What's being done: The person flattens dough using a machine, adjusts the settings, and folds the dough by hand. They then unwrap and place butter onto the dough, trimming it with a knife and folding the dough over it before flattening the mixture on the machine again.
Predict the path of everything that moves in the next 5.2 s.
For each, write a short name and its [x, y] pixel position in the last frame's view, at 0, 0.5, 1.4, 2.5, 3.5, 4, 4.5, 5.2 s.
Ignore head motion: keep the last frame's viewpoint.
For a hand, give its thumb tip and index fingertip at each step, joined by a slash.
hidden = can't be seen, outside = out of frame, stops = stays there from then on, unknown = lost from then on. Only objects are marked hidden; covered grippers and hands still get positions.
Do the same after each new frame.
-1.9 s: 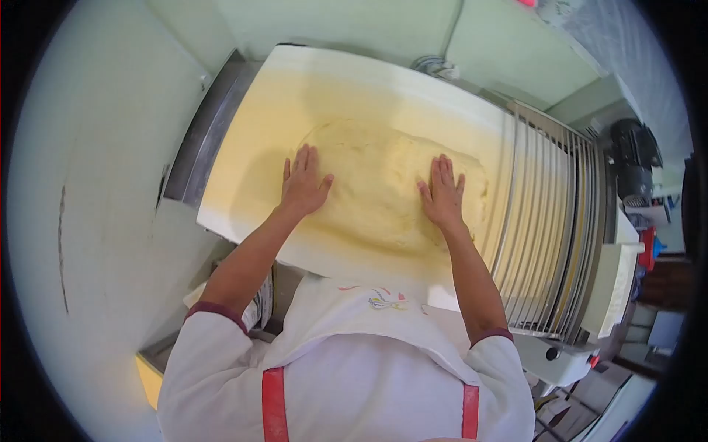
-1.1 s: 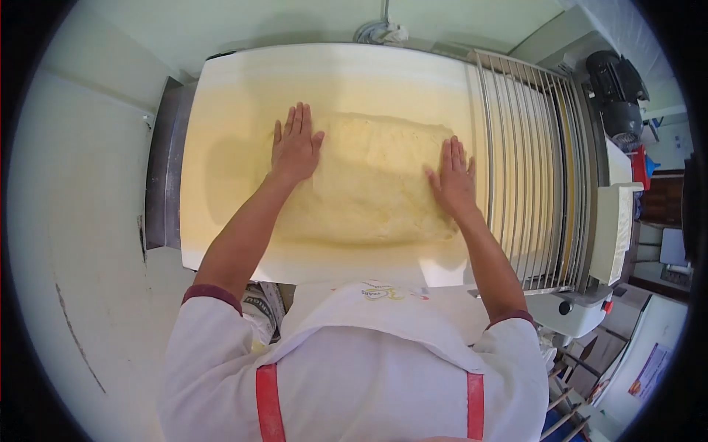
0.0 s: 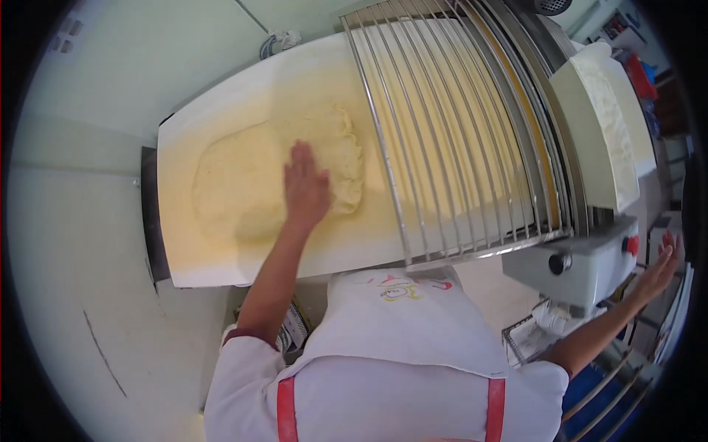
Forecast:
pale dough slab: [277, 175] [298, 181] [657, 183] stops
gray sheeter adjustment lever: [580, 311] [580, 311] [581, 302] [593, 302] [589, 302] [579, 300] stops
left hand: [323, 171]/[304, 145] [357, 170]/[330, 149] [581, 295]/[574, 297] [585, 303]/[576, 295] [583, 303]/[573, 294] [576, 295]/[569, 296] [575, 296]/[563, 294] [504, 351]/[487, 354]
right hand: [669, 248]/[675, 233] [635, 209]/[620, 211] [632, 208]/[618, 208] [629, 281]/[632, 278] [560, 303]/[541, 290] [559, 293]/[550, 270] [565, 300]/[552, 280] [633, 341]/[653, 318]

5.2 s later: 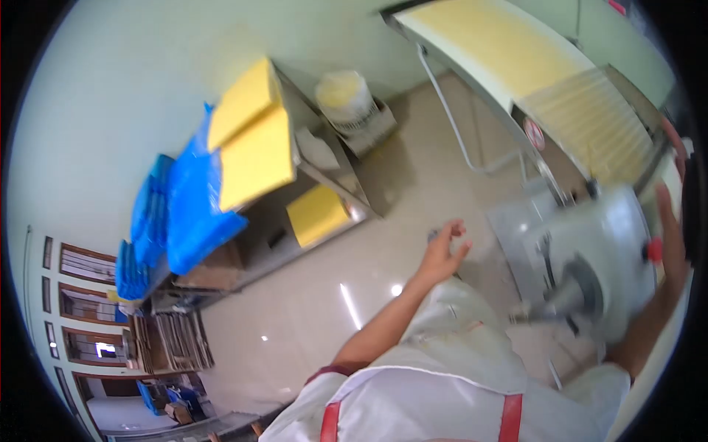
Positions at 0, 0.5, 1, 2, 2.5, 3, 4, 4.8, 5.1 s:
pale dough slab: hidden hidden hidden [484, 36] [451, 6] [451, 11] [459, 14] [458, 8] [470, 18]
left hand: [463, 239]/[456, 219] [434, 89]/[433, 89] [470, 37]/[467, 30] [433, 2]/outside [430, 4]/[426, 4] [424, 8]/[424, 9] outside [414, 6]/[414, 9] [422, 10]/[421, 16]

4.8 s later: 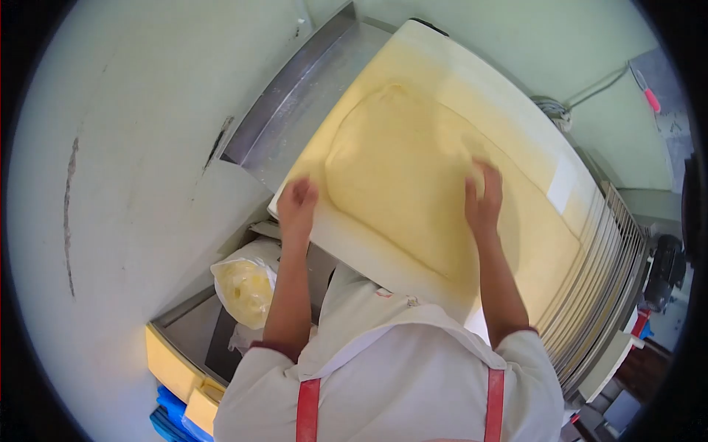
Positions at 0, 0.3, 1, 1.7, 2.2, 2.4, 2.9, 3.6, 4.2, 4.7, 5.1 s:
pale dough slab: [437, 199] [456, 209] [467, 215] [479, 219] [506, 252] [518, 261] [518, 258] [495, 238] [471, 221] [449, 206] [449, 206]
left hand: [316, 186]/[313, 181] [335, 188]/[339, 202] [443, 119]/[447, 106] [450, 123]/[455, 116] [525, 173]/[532, 159] [569, 244]/[571, 230] [571, 236]/[566, 223] [552, 205]/[544, 200] [518, 167]/[511, 164] [319, 91]/[319, 84] [312, 230]/[305, 215]
right hand: [469, 178]/[476, 163] [421, 264]/[445, 232] [459, 138]/[470, 122] [502, 169]/[508, 163] [527, 323]/[541, 332] [534, 318]/[546, 328] [527, 318]/[533, 317] [495, 299]/[506, 300] [441, 267]/[461, 267] [489, 291]/[493, 285] [424, 309]/[409, 294]

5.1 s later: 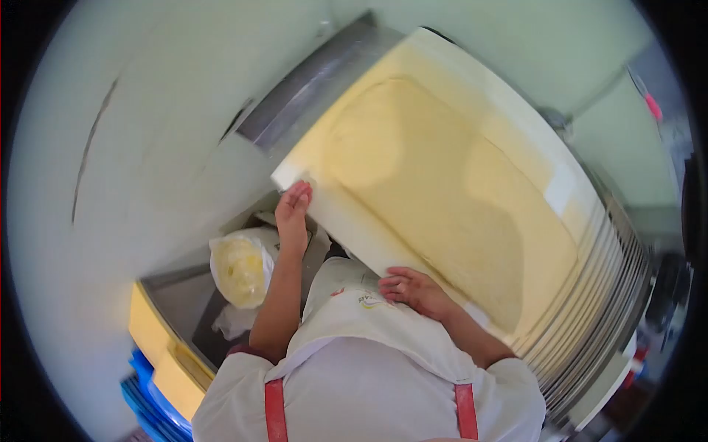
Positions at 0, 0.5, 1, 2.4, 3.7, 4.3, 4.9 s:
plastic-wrapped yellow butter sheet: [183, 376] [183, 376] [192, 387] [191, 394] [457, 256] [382, 336] [382, 336]
left hand: [305, 195]/[302, 183] [205, 353]/[199, 349] [223, 414]/[224, 409] outside [361, 259]/[381, 252] [250, 435]/[245, 437] outside
right hand: [403, 286]/[391, 272] [377, 277]/[360, 274] [207, 385]/[207, 382] [195, 395]/[188, 387] [521, 264]/[527, 254] [282, 341]/[274, 326] [261, 433]/[252, 425]

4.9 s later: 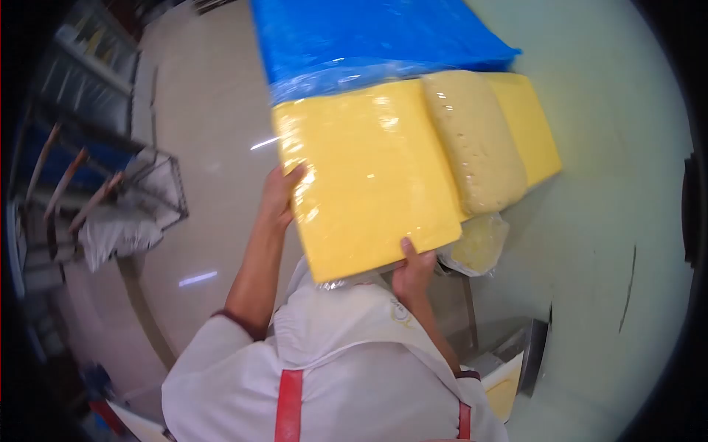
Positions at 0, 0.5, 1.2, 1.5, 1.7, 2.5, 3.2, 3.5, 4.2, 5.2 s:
plastic-wrapped yellow butter sheet: [472, 428] [472, 428] [472, 428] [472, 428] [472, 428] [472, 428] [472, 428] [472, 428] [472, 428] [419, 439]
plastic-wrapped yellow butter sheet: [367, 177] [516, 131] [540, 116] [501, 120] [472, 129] [470, 139] [470, 134] [501, 136] stops
left hand: [305, 167]/[310, 160] [449, 60]/[451, 57] [472, 54]/[477, 57] [461, 30]/[495, 46] [440, 40]/[461, 53] [465, 61]/[465, 49] [515, 198]/[531, 183] [473, 359]/[490, 355] [485, 413]/[485, 410] [484, 415]/[483, 413]
right hand: [405, 243]/[416, 227] [578, 206]/[579, 191] [586, 181]/[597, 177] [560, 201]/[544, 187] [511, 202]/[507, 192] [512, 204]/[522, 198] [497, 233]/[505, 221] [458, 407]/[464, 405] outside [265, 409]/[262, 406]

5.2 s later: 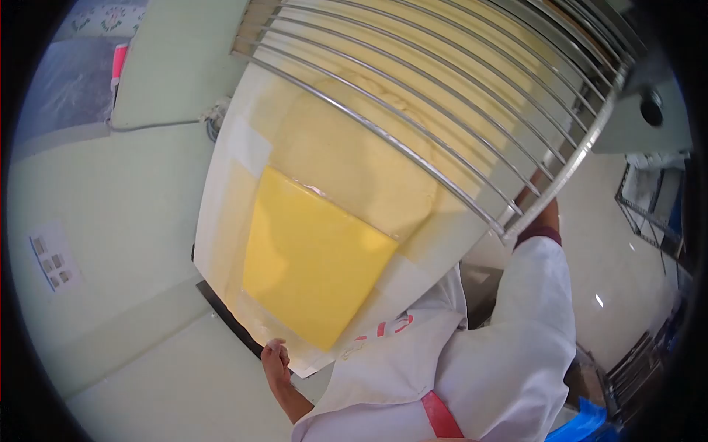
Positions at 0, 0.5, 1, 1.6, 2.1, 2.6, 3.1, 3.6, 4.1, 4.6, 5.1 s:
plastic-wrapped yellow butter sheet: [312, 256] [304, 266] [277, 298] [287, 292] [294, 286] [304, 267] [300, 258] [293, 264] [286, 271] [277, 279] [289, 283]
green-handled knife: hidden hidden hidden [268, 314] [265, 319] [286, 125] [290, 171] [308, 183] [381, 236] [369, 179] [223, 181]
left hand: [276, 342]/[281, 343] [277, 339]/[277, 343] [255, 327]/[258, 323] [257, 325]/[264, 327] [256, 329]/[262, 331] [253, 331]/[250, 332] [294, 203]/[259, 189] unknown
right hand: [535, 114]/[538, 113] [533, 96]/[536, 98] [551, 225]/[560, 225] [274, 311]/[261, 312] [268, 315]/[263, 317] [298, 122]/[282, 119] [300, 174]/[287, 163] [318, 187]/[304, 175] [399, 238]/[372, 227] [391, 188]/[356, 171] [260, 196]/[228, 179]

